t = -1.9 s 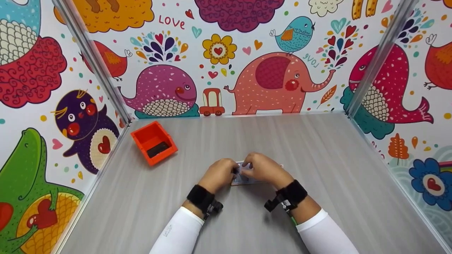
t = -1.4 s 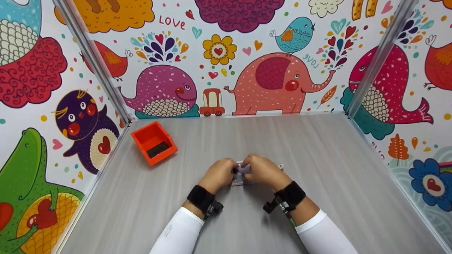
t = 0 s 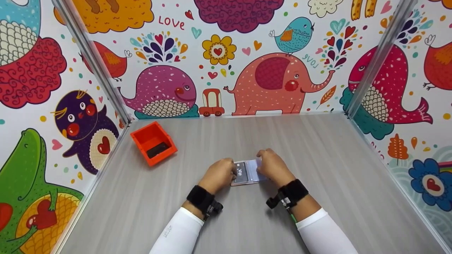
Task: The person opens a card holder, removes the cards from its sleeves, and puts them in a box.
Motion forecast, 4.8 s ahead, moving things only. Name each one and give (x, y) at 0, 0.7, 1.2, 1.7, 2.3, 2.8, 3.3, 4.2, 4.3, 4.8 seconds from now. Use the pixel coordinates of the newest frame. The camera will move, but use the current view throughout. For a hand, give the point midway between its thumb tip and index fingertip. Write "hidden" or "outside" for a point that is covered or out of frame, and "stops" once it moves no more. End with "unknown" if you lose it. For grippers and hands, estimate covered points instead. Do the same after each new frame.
black VIP card: (241, 172) (241, 172) (240, 172) (242, 171) (242, 171) (243, 170) (243, 170) (245, 168) (246, 167) (250, 162)
right hand: (259, 166) (248, 169) (248, 169) (248, 168) (249, 166) (248, 167) (248, 168) (248, 171) (250, 169) (255, 164)

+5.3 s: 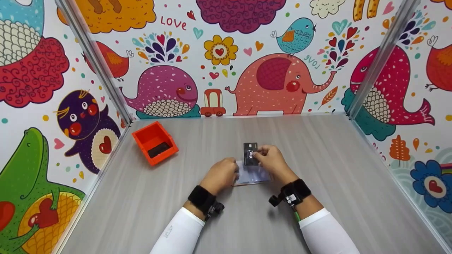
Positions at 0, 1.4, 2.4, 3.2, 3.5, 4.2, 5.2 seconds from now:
black VIP card: (250, 154) (238, 150) (166, 138) (164, 146) (163, 146) (158, 150) (158, 150)
left hand: (237, 179) (235, 153) (164, 142) (161, 154) (161, 156) (180, 149) (235, 177)
right hand: (254, 157) (247, 162) (257, 172) stops

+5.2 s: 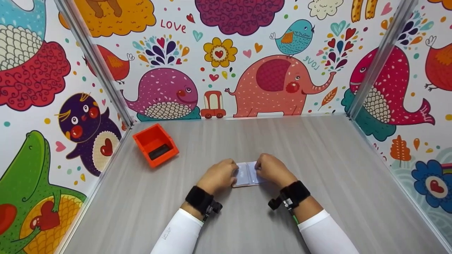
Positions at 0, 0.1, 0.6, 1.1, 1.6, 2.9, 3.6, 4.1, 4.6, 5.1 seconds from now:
right hand: (258, 173) (258, 174) (258, 173) (249, 171) (245, 176) (262, 166) (249, 172) stops

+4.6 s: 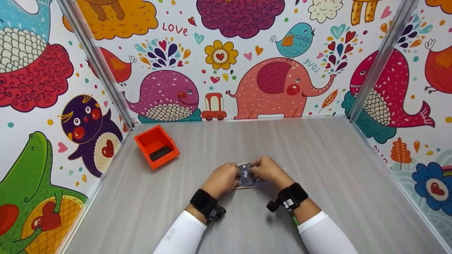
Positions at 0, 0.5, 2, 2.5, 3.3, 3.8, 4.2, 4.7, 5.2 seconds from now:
black VIP card: (245, 174) (248, 173) (247, 158) (244, 160) (189, 139) (168, 146) (167, 149) (165, 149) (160, 152)
left hand: (237, 186) (237, 186) (243, 159) (240, 160) (187, 144) (165, 150) (165, 157) (166, 160) (169, 156)
right hand: (249, 172) (252, 173) (251, 160) (248, 163) (256, 179) stops

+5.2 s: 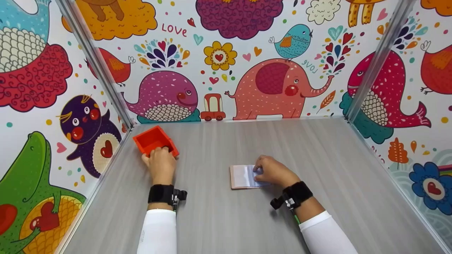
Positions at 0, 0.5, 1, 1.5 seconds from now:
left hand: (168, 156) (181, 151) (190, 150) (194, 148)

